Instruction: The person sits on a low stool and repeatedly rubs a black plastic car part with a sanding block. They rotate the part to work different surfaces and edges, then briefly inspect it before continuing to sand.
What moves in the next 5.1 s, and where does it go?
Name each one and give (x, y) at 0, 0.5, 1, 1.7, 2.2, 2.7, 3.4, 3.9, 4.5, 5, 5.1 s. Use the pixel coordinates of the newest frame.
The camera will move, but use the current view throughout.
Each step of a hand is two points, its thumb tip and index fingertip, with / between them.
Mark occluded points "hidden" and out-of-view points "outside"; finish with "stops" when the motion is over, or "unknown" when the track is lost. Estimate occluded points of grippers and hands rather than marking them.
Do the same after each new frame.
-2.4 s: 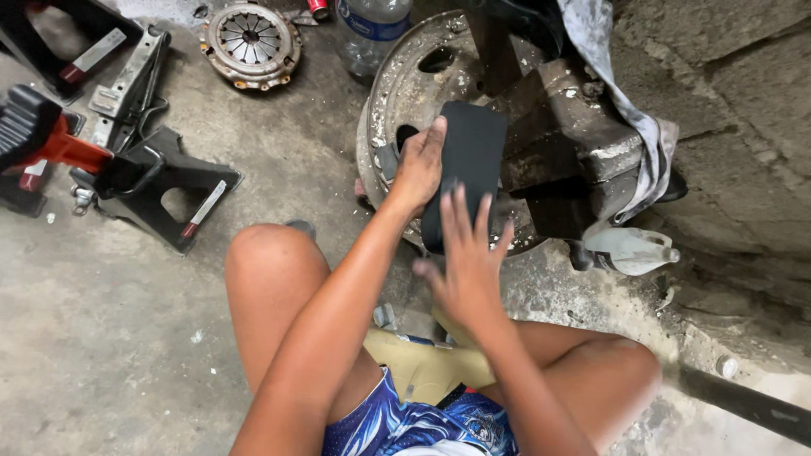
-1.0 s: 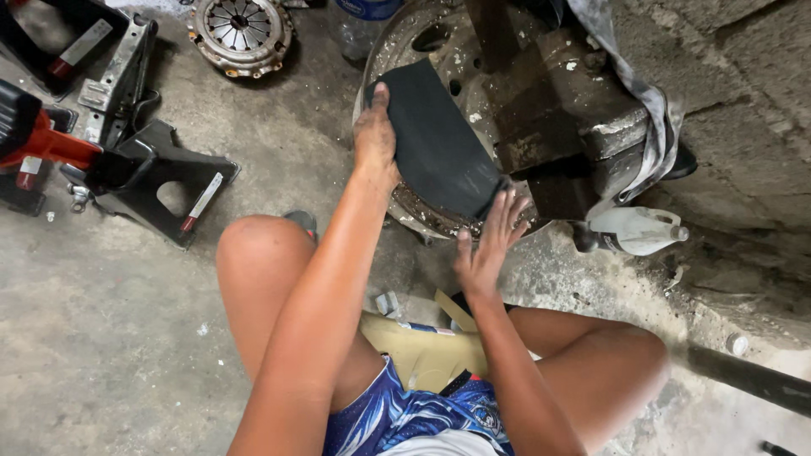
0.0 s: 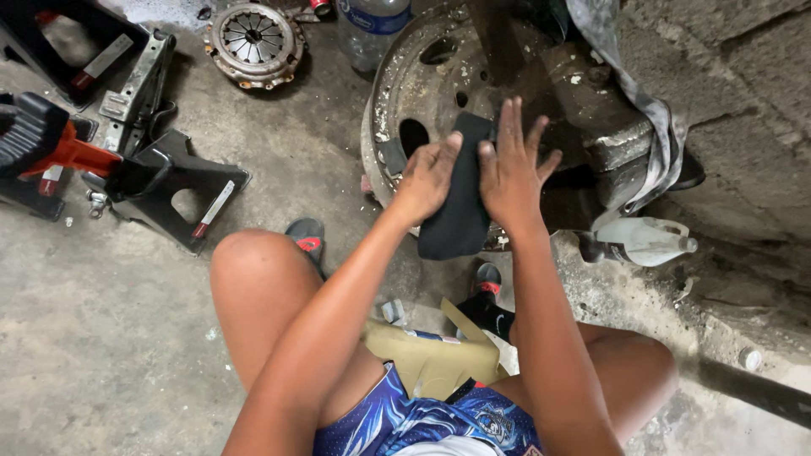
black plastic mud flap: (461, 190) (452, 168) (446, 163) (461, 170) (467, 169) (467, 167) (473, 179) (471, 191) (457, 180) (439, 153) (440, 150)
small yellow and gray sanding pad: (477, 208) (461, 212) (492, 233) (481, 253) (462, 226) (462, 218) (529, 119) (503, 113) (443, 263) (458, 214) (447, 199)
left hand: (455, 139)/(450, 169) (417, 113)/(425, 151) (393, 103)/(426, 116) (435, 108)/(435, 150) (443, 115)/(446, 157) (440, 115)/(441, 158) (460, 125)/(455, 158) (467, 136)/(458, 167) (433, 124)/(430, 164) (405, 105)/(417, 122) (398, 103)/(411, 116)
right hand: (476, 149)/(507, 102) (431, 279)/(465, 222) (467, 259)/(497, 232) (496, 243)/(494, 228) (468, 231)/(476, 210) (463, 243)/(471, 206) (523, 126)/(529, 121) (508, 145)/(505, 110) (468, 292)/(449, 258) (475, 244)/(463, 208) (469, 235)/(450, 200)

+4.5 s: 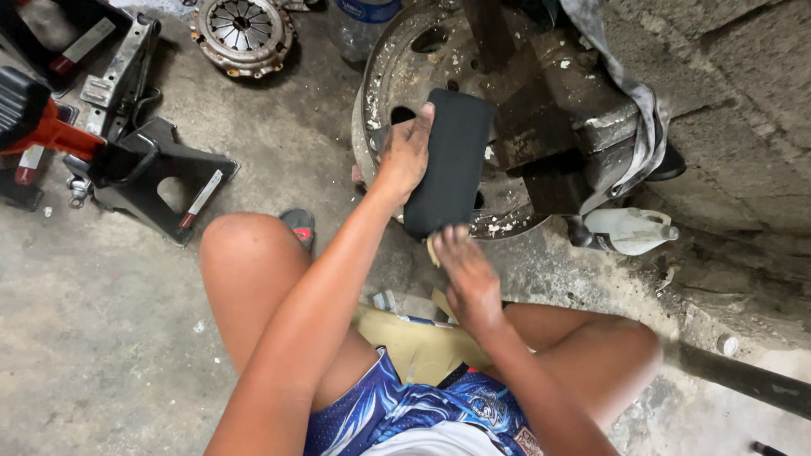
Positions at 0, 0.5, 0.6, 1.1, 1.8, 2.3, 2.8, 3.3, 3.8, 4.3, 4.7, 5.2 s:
black plastic mud flap: (450, 165) (431, 139) (432, 136) (415, 137) (425, 142) (454, 147) (471, 215) (455, 204) (421, 171) (464, 230) (475, 228) (469, 207)
small yellow and gray sanding pad: (436, 247) (451, 196) (440, 181) (484, 170) (465, 179) (452, 211) (517, 197) (499, 203) (492, 215) (546, 233) (540, 197) (516, 178)
left hand: (426, 107)/(422, 149) (398, 89)/(409, 108) (391, 87)/(403, 102) (362, 85)/(380, 92) (356, 100)/(381, 100) (428, 105)/(437, 111) (440, 254)/(448, 204) (431, 252)/(413, 213) (427, 235)/(411, 193) (434, 266)/(441, 240) (439, 254)/(448, 218) (444, 234)/(446, 208)
right hand: (460, 276)/(442, 241) (467, 226)/(456, 189) (461, 218)/(443, 182) (496, 210)/(490, 174) (464, 208)/(470, 173) (466, 233)/(455, 202) (512, 200)/(504, 199) (507, 212)/(503, 204) (503, 218)/(500, 214) (552, 228)/(550, 223) (532, 211)/(535, 200) (503, 213)/(515, 182)

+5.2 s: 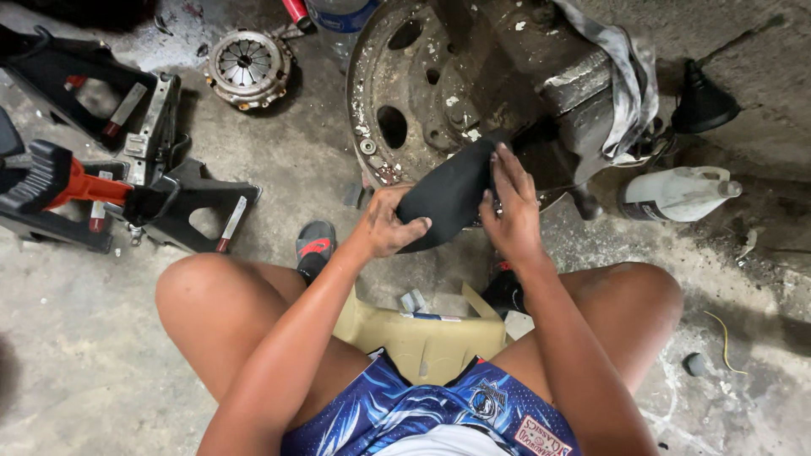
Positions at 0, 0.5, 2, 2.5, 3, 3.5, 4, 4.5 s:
black plastic mud flap: (449, 194) (459, 190) (475, 178) (423, 174) (417, 169) (420, 158) (405, 165) (421, 169)
small yellow and gray sanding pad: (497, 156) (520, 135) (417, 192) (517, 147) (485, 141) (397, 190) (470, 149) (376, 234)
left hand: (424, 225)/(427, 199) (452, 222)/(439, 192) (436, 217)/(433, 184) (400, 195)/(389, 169) (378, 147)/(367, 168) (377, 142)/(371, 167) (353, 151)/(347, 179) (374, 160)/(370, 184)
right hand: (491, 195)/(495, 160) (514, 177)/(508, 136) (446, 232)/(417, 207) (525, 165)/(521, 139) (480, 168)/(485, 141) (425, 222)/(401, 195) (487, 173)/(477, 146) (407, 248)/(387, 230)

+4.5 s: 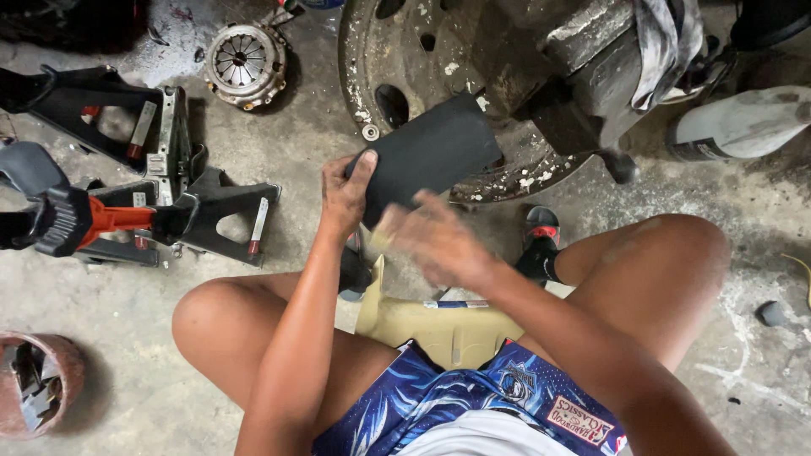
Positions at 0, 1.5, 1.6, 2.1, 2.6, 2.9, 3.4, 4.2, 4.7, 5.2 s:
black plastic mud flap: (424, 155) (422, 239) (423, 244) (441, 254) (447, 267) (421, 230) (325, 198) (209, 181) (185, 181) (185, 203)
small yellow and gray sanding pad: (383, 234) (445, 219) (449, 222) (569, 259) (502, 234) (410, 315) (591, 256) (490, 245) (465, 253) (463, 258)
left hand: (372, 154)/(373, 179) (428, 214)/(407, 195) (433, 217)/(427, 212) (445, 310)/(445, 277) (457, 320)/(461, 294) (439, 292)/(409, 235) (367, 266)/(332, 216) (87, 219)/(94, 148) (101, 230)/(87, 167) (61, 252)/(57, 173)
right hand: (419, 244)/(393, 230) (454, 196)/(445, 206) (453, 203)/(443, 209) (561, 271)/(559, 245) (520, 278)/(498, 256) (468, 355)/(413, 335) (605, 245)/(591, 229) (504, 233)/(496, 227) (472, 229)/(465, 224) (463, 228)/(457, 224)

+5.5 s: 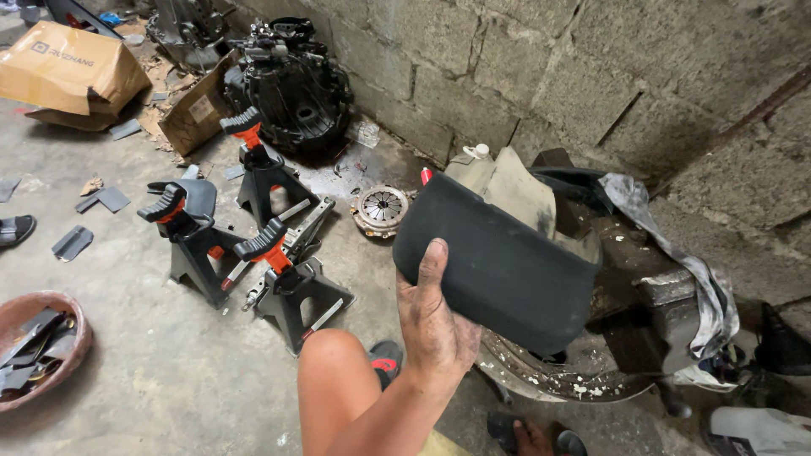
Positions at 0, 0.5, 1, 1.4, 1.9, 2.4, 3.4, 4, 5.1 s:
black plastic mud flap: (499, 257) (507, 264) (503, 262) (510, 269) (504, 255) (494, 253) (494, 342) (490, 342) (487, 341)
small yellow and gray sanding pad: (502, 428) (503, 431) (503, 431) (503, 431) (500, 430) (499, 429) (584, 435) (552, 383) (546, 373)
left hand: (436, 247)/(433, 216) (440, 253)/(439, 220) (438, 251)/(441, 221) (442, 256)/(442, 224) (413, 244)/(425, 218) (389, 219)/(412, 207) (457, 309)/(462, 319) stops
right hand: (510, 399)/(504, 396) (509, 402)/(503, 400) (509, 402)/(504, 402) (506, 401)/(509, 399) (502, 402)/(503, 398) (502, 399)/(502, 397) (596, 432)/(606, 428) (552, 385)/(549, 369) (539, 393)/(551, 366)

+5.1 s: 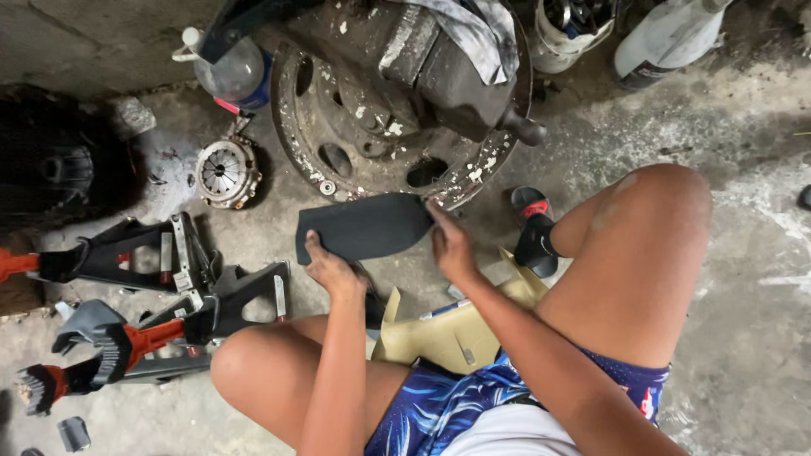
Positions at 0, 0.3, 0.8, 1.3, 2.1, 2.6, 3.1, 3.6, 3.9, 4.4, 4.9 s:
black plastic mud flap: (365, 227) (362, 240) (373, 234) (383, 249) (369, 246) (372, 232) (371, 231) (374, 237) (373, 229) (368, 221) (390, 213)
small yellow and gray sanding pad: (428, 204) (391, 217) (437, 208) (345, 203) (321, 204) (421, 269) (405, 258) (327, 179) (441, 261) (469, 252) (459, 204)
left hand: (311, 232)/(326, 227) (311, 246)/(323, 237) (330, 238)/(327, 230) (362, 229)/(329, 214) (315, 221)/(321, 204) (304, 222)/(316, 204) (336, 218)/(334, 209) (336, 211)/(346, 202) (332, 218)/(343, 205) (321, 211)/(331, 197) (406, 249)/(397, 215)
right hand: (437, 223)/(426, 195) (415, 242)/(395, 223) (447, 213)/(434, 193) (377, 222)/(342, 209) (351, 213)/(317, 204) (462, 277)/(420, 269) (433, 264)/(394, 247) (371, 199)/(329, 190) (471, 278)/(439, 268) (470, 260)/(453, 248) (476, 229)/(460, 208)

